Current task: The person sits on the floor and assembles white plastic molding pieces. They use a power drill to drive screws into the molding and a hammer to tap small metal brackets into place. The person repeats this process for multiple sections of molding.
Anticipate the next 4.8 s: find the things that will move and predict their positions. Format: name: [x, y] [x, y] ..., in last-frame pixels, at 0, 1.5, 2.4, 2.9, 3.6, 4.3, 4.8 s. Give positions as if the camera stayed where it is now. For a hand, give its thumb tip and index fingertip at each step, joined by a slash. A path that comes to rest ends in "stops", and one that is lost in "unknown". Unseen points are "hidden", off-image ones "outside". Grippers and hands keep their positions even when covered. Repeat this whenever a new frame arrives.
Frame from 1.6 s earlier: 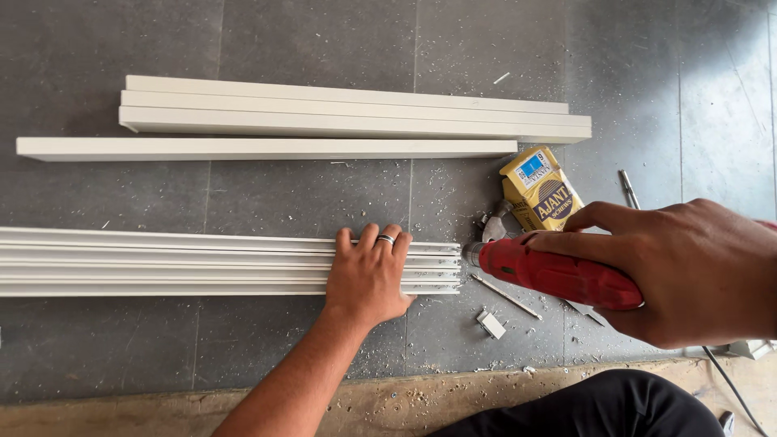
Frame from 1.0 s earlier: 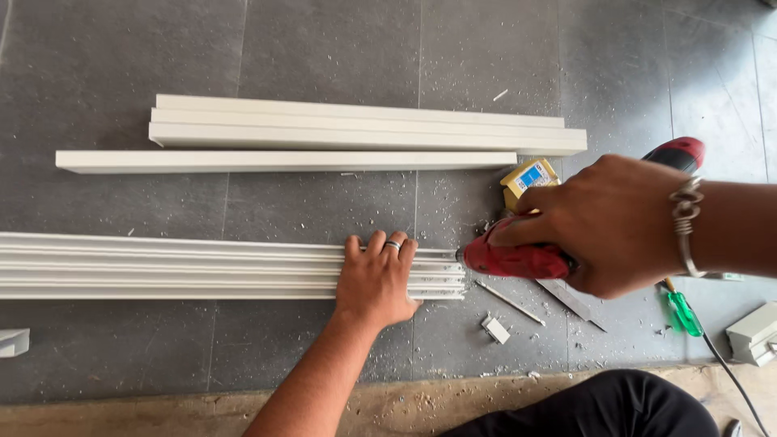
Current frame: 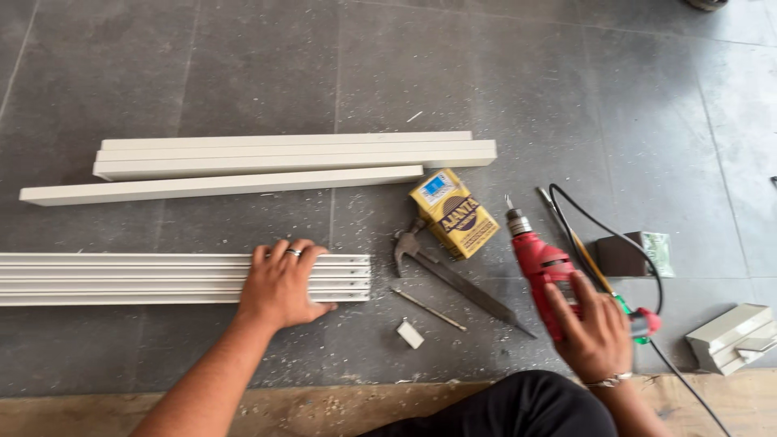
bundle of long white molding channels: [182, 278] outside hidden hidden hidden outside [85, 288]
left hand: [330, 313]/[318, 250] outside unknown
right hand: [560, 315]/[550, 283] [341, 283]/[339, 202] [365, 167]/[328, 13] unknown

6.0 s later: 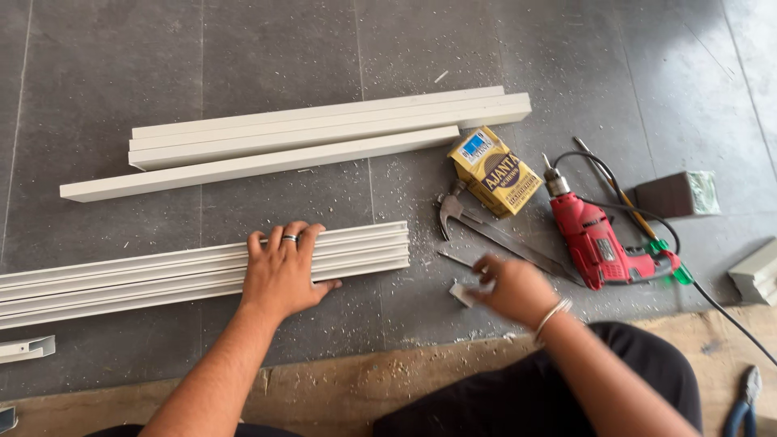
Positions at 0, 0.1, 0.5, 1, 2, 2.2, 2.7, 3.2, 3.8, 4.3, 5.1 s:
bundle of long white molding channels: [200, 273] [203, 272] [214, 265] [215, 272] [213, 268] [213, 268] [213, 268] [213, 268] [213, 268] [213, 268] [206, 271]
claw hammer: [474, 225] [474, 225] [474, 225] [474, 225] [467, 214] [467, 216] [463, 216] [468, 207] [482, 266] [426, 281] [473, 210]
small white rectangular bracket: [461, 294] [459, 295] [417, 288] [385, 258] [399, 282] [397, 283] [396, 283] [396, 283] [398, 283] [386, 283] [396, 253]
left hand: [337, 289]/[315, 226] [340, 289]/[321, 221] [396, 315]/[391, 261] [392, 268]/[375, 250] [403, 294]/[397, 273] [400, 295]/[395, 274] [400, 294]/[395, 276] [401, 294]/[392, 276] [400, 294]/[394, 275] [395, 295]/[392, 274] [397, 265]/[392, 244]
right hand: [467, 292]/[477, 271] [458, 307]/[467, 284] [420, 303]/[413, 282] [412, 272]/[415, 260] [474, 219]/[481, 201] [471, 228]/[478, 206] [469, 230]/[469, 208] [481, 222]/[480, 201] [458, 281]/[460, 274] [425, 288]/[430, 276] [465, 220]/[469, 211]

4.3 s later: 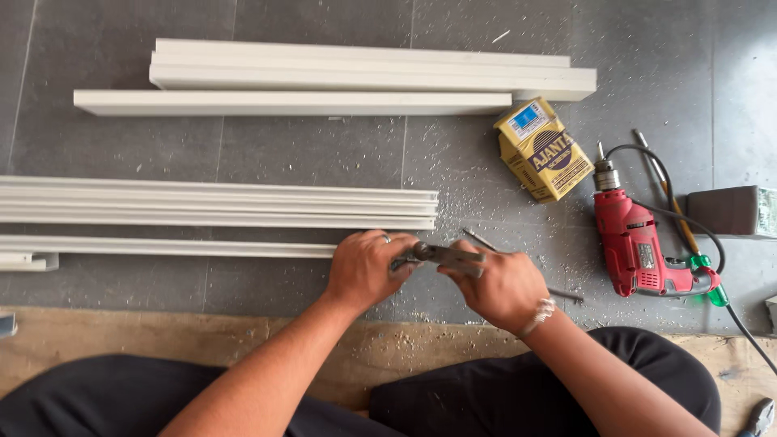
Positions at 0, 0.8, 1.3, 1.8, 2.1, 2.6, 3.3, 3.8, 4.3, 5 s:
claw hammer: [449, 257] [521, 188] [514, 189] [514, 187] [515, 185] [510, 185] [475, 223] [506, 192] [517, 181] [511, 186]
small white rectangular bracket: [407, 252] [423, 222] [423, 225] [420, 222] [421, 223] [421, 224] [421, 225] [416, 214] [425, 202] [423, 199]
left hand: [414, 266]/[414, 244] [421, 235]/[421, 212] [414, 236]/[411, 214] [417, 239]/[418, 212] [421, 239]/[418, 216] [423, 238]/[420, 217] [424, 234]/[422, 214] [426, 226]/[420, 204] [421, 212]/[417, 188] [417, 212]/[414, 189]
right hand: [450, 265]/[456, 253] [509, 198]/[514, 190] [501, 200]/[503, 189] [503, 200]/[502, 186] [503, 196]/[504, 187] [498, 197]/[503, 193] [471, 233]/[471, 223] [487, 209]/[491, 204] [504, 194]/[508, 187] [501, 200]/[501, 190]

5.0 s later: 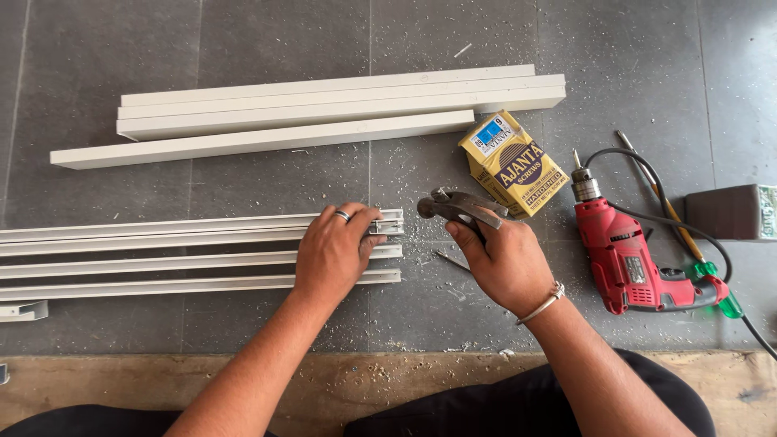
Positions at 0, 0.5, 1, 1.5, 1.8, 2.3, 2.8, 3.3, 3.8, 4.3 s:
claw hammer: [464, 211] [462, 211] [461, 210] [462, 211] [460, 208] [458, 210] [457, 210] [468, 222] [406, 230] [465, 197]
small white rectangular bracket: [385, 227] [387, 227] [386, 228] [388, 231] [387, 230] [388, 230] [389, 230] [391, 231] [380, 234] [401, 238]
left hand: [380, 240]/[375, 218] [382, 240]/[374, 220] [380, 243]/[371, 222] [387, 245]/[379, 219] [390, 245]/[385, 220] stops
right hand: [452, 227]/[456, 215] [450, 227]/[455, 218] [450, 228]/[455, 218] [449, 227]/[454, 217] [450, 227]/[455, 217] [447, 226]/[451, 217] [446, 226]/[451, 217] [444, 236]/[441, 224] [411, 246]/[422, 241] [453, 212]/[459, 200]

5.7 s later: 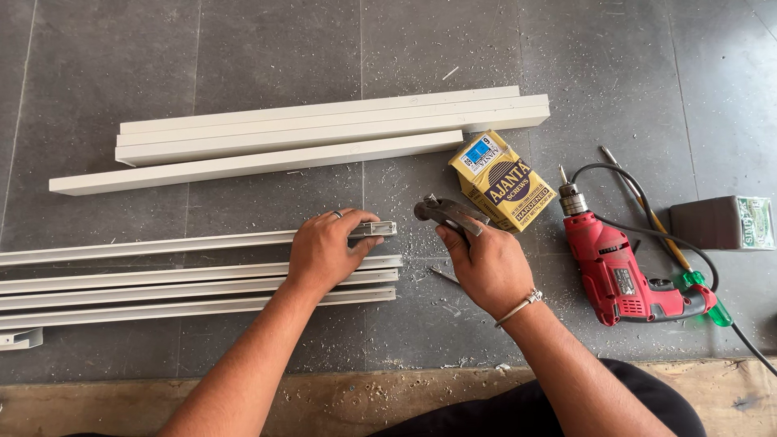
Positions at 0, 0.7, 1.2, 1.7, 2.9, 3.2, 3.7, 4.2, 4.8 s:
bundle of long white molding channels: [197, 243] [201, 244] [202, 243] [202, 244] [173, 248] [173, 248] [162, 287] [175, 281] [185, 281]
claw hammer: [452, 216] [450, 218] [449, 218] [448, 219] [462, 195] [451, 218] [455, 230] stops
small white rectangular bracket: [379, 228] [379, 229] [381, 229] [381, 230] [371, 212] [382, 210] stops
left hand: [380, 243]/[372, 223] [384, 243]/[377, 224] [385, 242]/[378, 223] [384, 244]/[378, 224] [379, 228]/[370, 203] [387, 254]/[353, 178] [353, 304]/[341, 234] stops
right hand: [442, 230]/[450, 229] [439, 231]/[449, 233] [437, 232]/[448, 235] [435, 233]/[447, 237] [448, 216]/[459, 212] [453, 234]/[464, 219] [428, 258]/[404, 242] [421, 269]/[392, 244] [406, 242]/[405, 244]

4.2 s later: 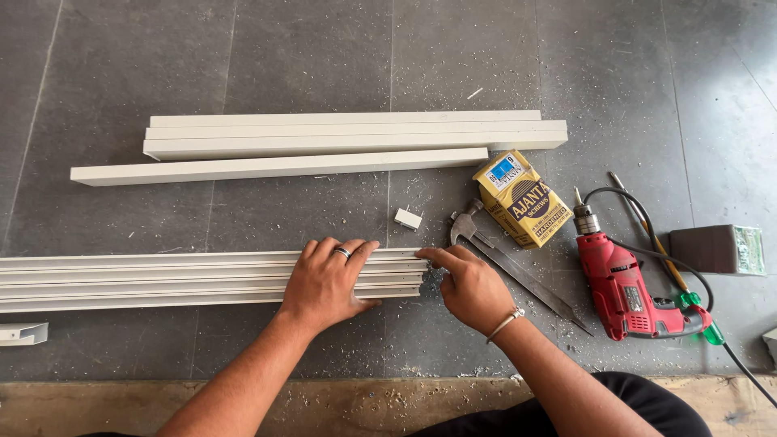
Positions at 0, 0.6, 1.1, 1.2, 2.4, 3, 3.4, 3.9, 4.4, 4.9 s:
red power drill: [618, 286] [618, 286] [618, 286] [618, 286] [525, 335] [499, 322] [491, 326] [451, 334] [440, 317] [472, 300]
bundle of long white molding channels: [212, 278] [221, 279] [213, 282] [213, 280] [190, 283] [177, 283] [178, 283] [163, 282] [152, 282] [149, 281]
right hand: [448, 278]/[422, 253] [431, 252]/[428, 254] [490, 221]/[479, 233] [530, 236]/[528, 228] [553, 394]/[527, 297] [507, 370]/[508, 291] [492, 369]/[502, 298] [471, 383]/[436, 294] [472, 364]/[422, 300] [512, 348]/[444, 270]

